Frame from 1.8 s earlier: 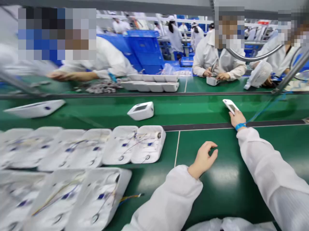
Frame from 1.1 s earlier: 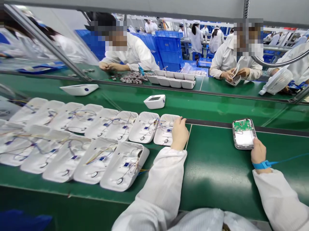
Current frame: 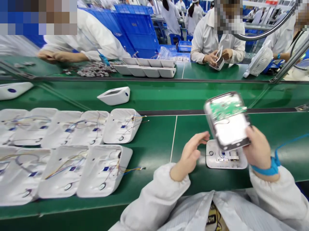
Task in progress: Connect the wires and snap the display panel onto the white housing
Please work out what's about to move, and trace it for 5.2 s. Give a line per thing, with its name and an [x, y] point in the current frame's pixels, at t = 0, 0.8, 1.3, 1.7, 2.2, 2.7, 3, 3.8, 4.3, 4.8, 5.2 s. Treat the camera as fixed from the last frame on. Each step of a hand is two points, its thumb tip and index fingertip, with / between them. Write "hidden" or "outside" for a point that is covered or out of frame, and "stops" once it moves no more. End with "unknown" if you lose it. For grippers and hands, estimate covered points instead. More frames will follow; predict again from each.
display panel with green circuit board: [228, 121] [166, 130] [201, 137] [203, 139] [203, 139] [203, 139] [205, 143] [207, 141] [204, 140] [204, 141] [206, 142]
left hand: [198, 154]/[208, 142] [157, 129]/[177, 119] [193, 143]/[212, 134] [198, 153]/[213, 136] [199, 154]/[212, 137] [200, 154]/[213, 139] [203, 155]/[214, 141] [196, 144]/[209, 148] [206, 148]/[210, 140] [208, 150]/[214, 137] [209, 154]/[214, 140]
right hand: [241, 129]/[236, 133] [209, 144]/[205, 149] [207, 147]/[206, 148] [204, 147]/[205, 151] [204, 148]/[206, 152] [205, 148]/[204, 151] [205, 146]/[204, 131] [203, 148]/[203, 151] [210, 148]/[207, 150] [228, 142]/[227, 142] [224, 139]/[224, 145]

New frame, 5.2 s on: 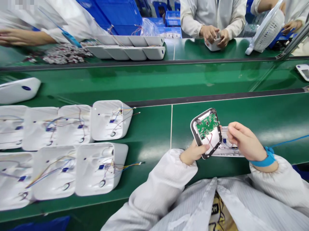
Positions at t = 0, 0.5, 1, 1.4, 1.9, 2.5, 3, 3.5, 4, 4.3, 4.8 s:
display panel with green circuit board: [207, 132] [207, 133] [210, 135] [212, 137] [221, 136] [218, 132] [213, 127] [216, 126] [218, 127] [217, 127] [220, 128]
right hand: [228, 128]/[228, 135] [224, 127]/[225, 131] [216, 133]/[220, 138] [217, 138]/[220, 115] [224, 138]/[229, 128] [225, 127]/[227, 122] [222, 128]/[223, 132] [222, 128]/[220, 131] [222, 128]/[222, 133] [220, 128]/[221, 131] [222, 143]/[222, 142]

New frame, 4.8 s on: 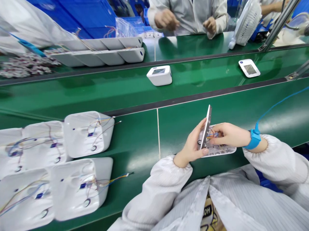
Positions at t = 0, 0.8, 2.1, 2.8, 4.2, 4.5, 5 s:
display panel with green circuit board: [206, 128] [208, 129] [216, 138] [220, 134] [213, 134] [213, 130] [215, 132]
white housing with wires: [218, 142] [218, 142] [219, 144] [220, 139] [213, 139] [212, 134] [215, 137]
left hand: [207, 153]/[205, 120] [210, 154]/[207, 122] [212, 155]/[216, 130] [219, 153]/[220, 122] [208, 116]/[203, 110] [217, 119]/[207, 105] [218, 146]/[215, 122]
right hand: [209, 142]/[211, 140] [215, 135]/[212, 136] [216, 130]/[213, 128] [234, 126]/[228, 135] [217, 116]/[219, 120] [221, 116]/[227, 122] [211, 146]/[201, 126]

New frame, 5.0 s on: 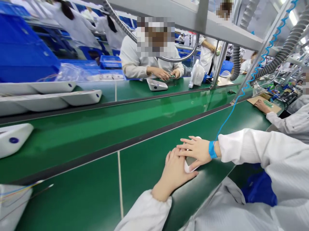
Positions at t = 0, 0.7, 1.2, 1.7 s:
white housing with wires: [191, 162] [195, 161] [195, 162] [188, 148]
left hand: [196, 172]/[189, 148] [194, 170]/[188, 147] [194, 170]/[187, 145] [185, 163]/[185, 154]
right hand: [188, 173]/[176, 156] [182, 165]/[169, 148] [181, 146]/[177, 135] [198, 156]/[194, 137]

